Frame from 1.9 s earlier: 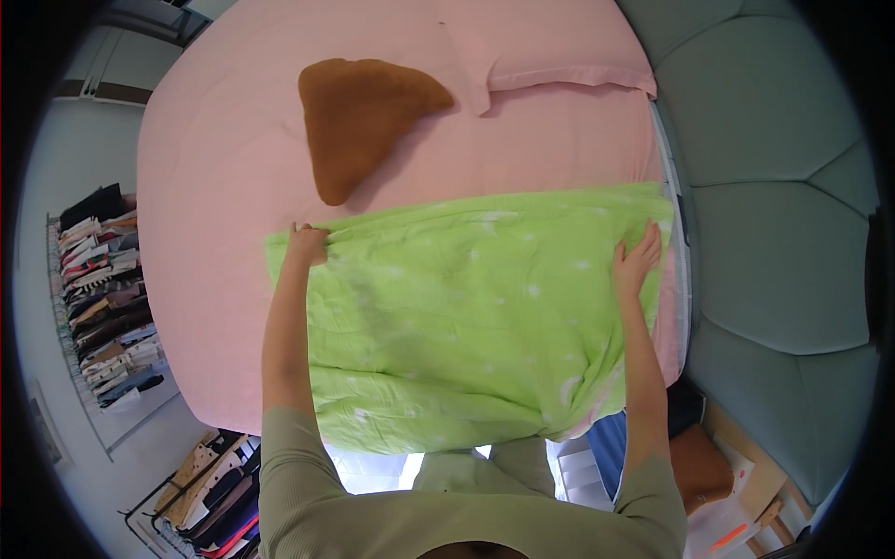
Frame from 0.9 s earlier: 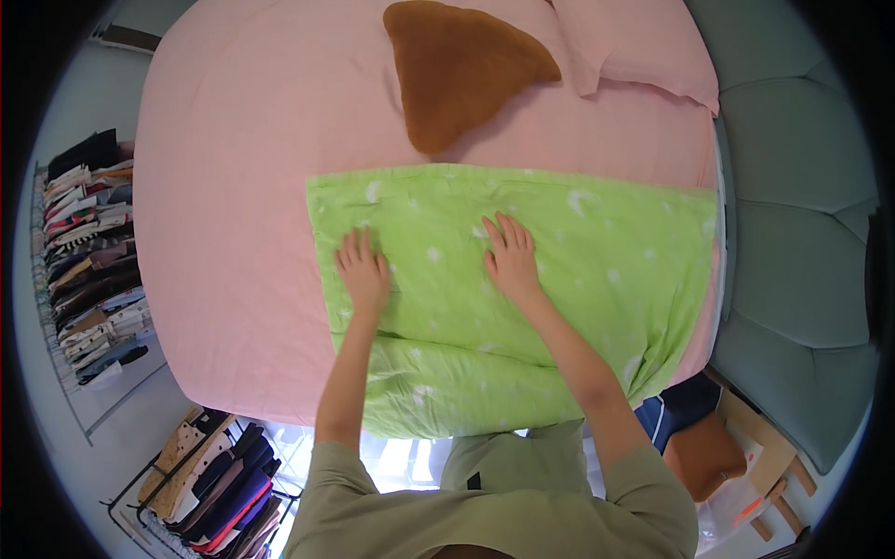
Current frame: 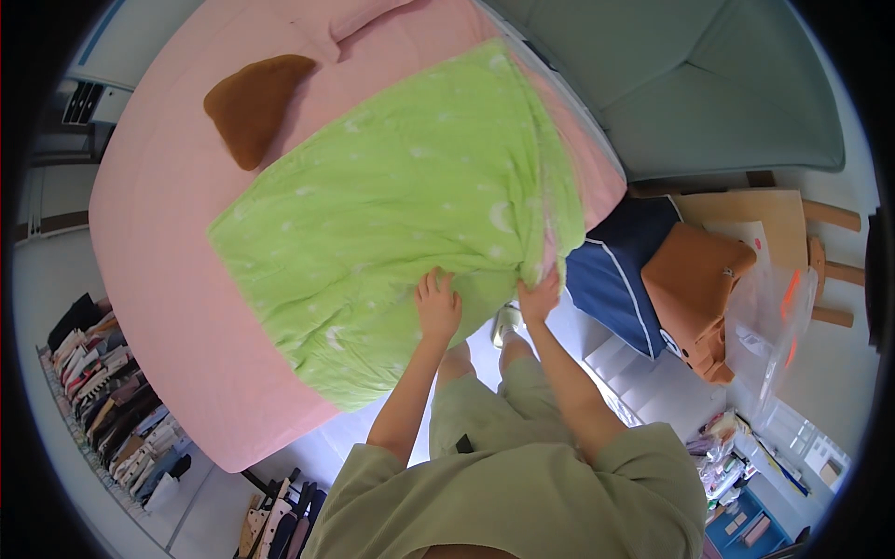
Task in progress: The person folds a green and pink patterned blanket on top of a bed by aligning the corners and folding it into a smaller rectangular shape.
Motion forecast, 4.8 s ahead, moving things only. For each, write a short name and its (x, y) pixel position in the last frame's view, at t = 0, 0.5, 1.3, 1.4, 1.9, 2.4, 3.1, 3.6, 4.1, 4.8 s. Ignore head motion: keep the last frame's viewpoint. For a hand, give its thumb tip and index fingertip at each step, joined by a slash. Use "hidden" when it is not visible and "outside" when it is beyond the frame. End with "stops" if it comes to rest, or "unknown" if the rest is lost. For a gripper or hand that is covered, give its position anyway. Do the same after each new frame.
green and pink patterned blanket: (399, 224) (432, 224) (457, 212) (465, 207) (473, 205) (478, 201) (437, 223) (439, 246) (458, 296) (447, 293)
left hand: (455, 295)/(449, 272) (548, 284)/(536, 274) (533, 246)/(539, 242) (537, 249)/(545, 247) (562, 238)/(575, 226) (575, 209)/(587, 203) (506, 322)/(502, 302) (516, 338)/(513, 332) (527, 360)/(538, 341) (504, 378)/(514, 363)
right hand: (522, 279)/(558, 264) (558, 281)/(562, 265) (556, 271)/(551, 266) (570, 258)/(569, 249) (583, 251)/(586, 248) (572, 259)/(578, 258) (539, 276)/(540, 250) (554, 300)/(543, 298) (562, 302)/(538, 305) (575, 298)/(555, 300)

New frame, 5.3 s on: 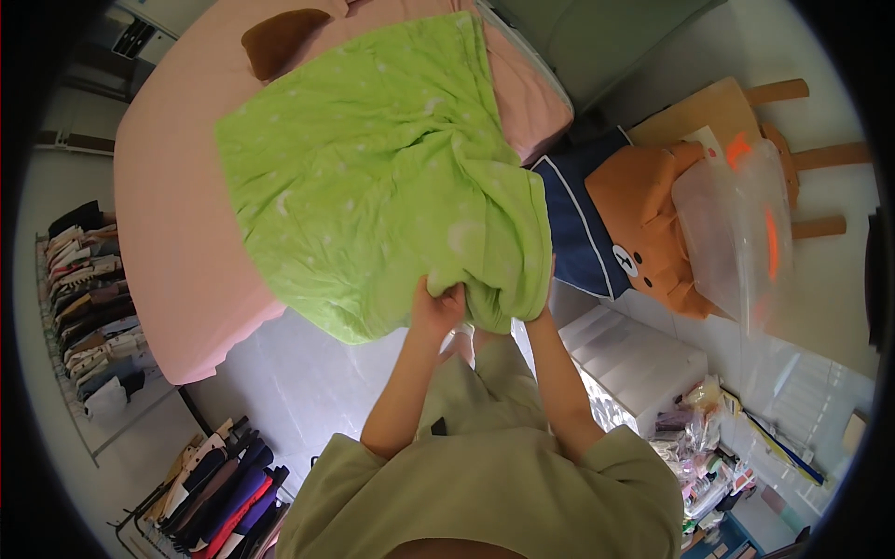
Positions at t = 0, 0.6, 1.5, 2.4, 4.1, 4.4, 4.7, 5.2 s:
green and pink patterned blanket: (392, 182) (383, 191) (357, 196) (390, 213) (391, 225) (363, 218) (347, 197) (348, 215)
left hand: (430, 270)/(439, 265) (419, 239)/(430, 231) (419, 215)/(424, 198) (408, 295)/(419, 280) (305, 359)/(298, 327) (351, 346)/(350, 307) (369, 344)/(362, 315) (303, 329)/(313, 307)
right hand: (546, 257)/(521, 242) (516, 286)/(497, 275) (461, 305)/(452, 289) (627, 293)/(617, 283) (591, 310)/(587, 308) (526, 318)/(515, 303) (437, 285)/(411, 281) (477, 302)/(464, 287)

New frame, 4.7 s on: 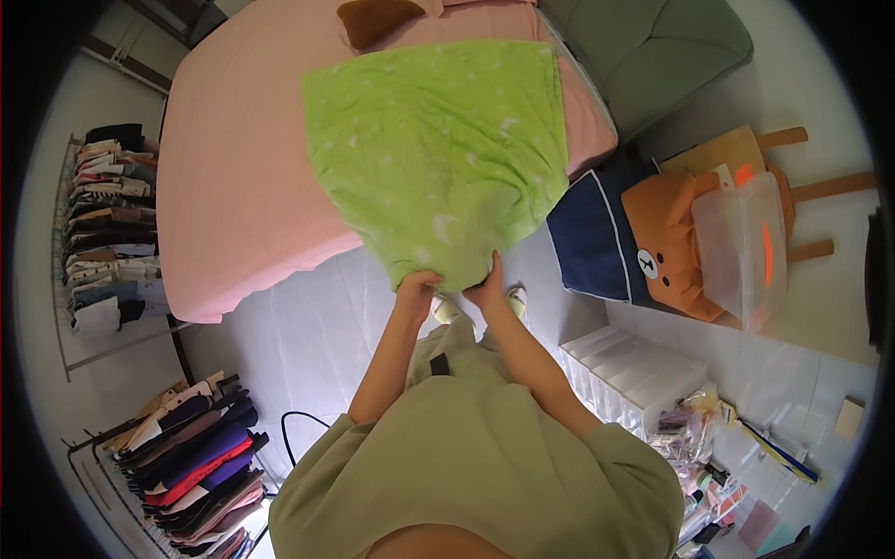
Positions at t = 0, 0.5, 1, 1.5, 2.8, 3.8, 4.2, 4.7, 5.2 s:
green and pink patterned blanket: (441, 154) (438, 168) (437, 159) (479, 239) outside (224, 92) (252, 82) (254, 56) (332, 82)
left hand: (436, 278)/(433, 253) (363, 262)/(375, 246) (321, 234)/(319, 224) (194, 314)/(196, 268) unknown
right hand: (494, 250)/(469, 245) (533, 262)/(522, 250) (588, 233)/(582, 225) (683, 268)/(695, 250) outside outside outside outside outside

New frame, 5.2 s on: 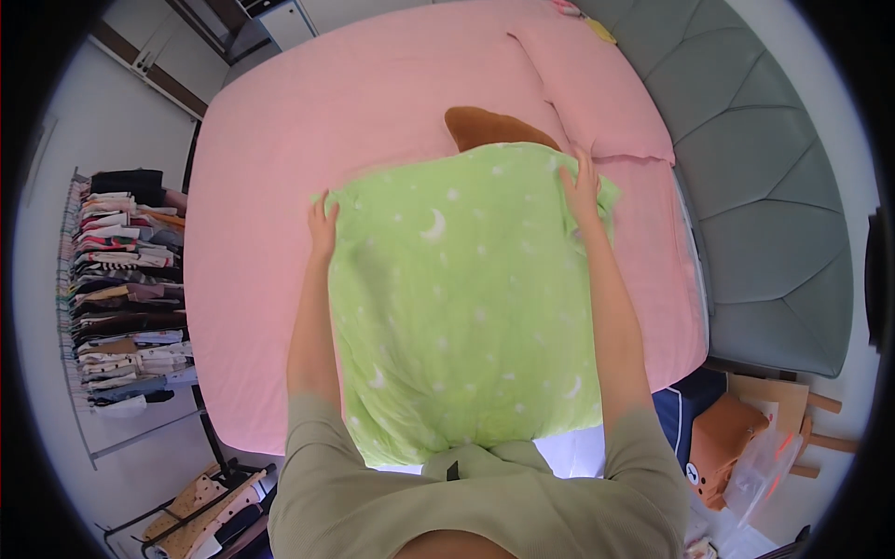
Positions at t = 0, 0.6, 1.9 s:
green and pink patterned blanket: (468, 300) (481, 307) (505, 320)
left hand: (336, 205)/(326, 191) (399, 328)/(385, 310) (570, 386)/(556, 371)
right hand: (560, 169)/(574, 149) (572, 348)/(592, 330) (546, 425)/(556, 408)

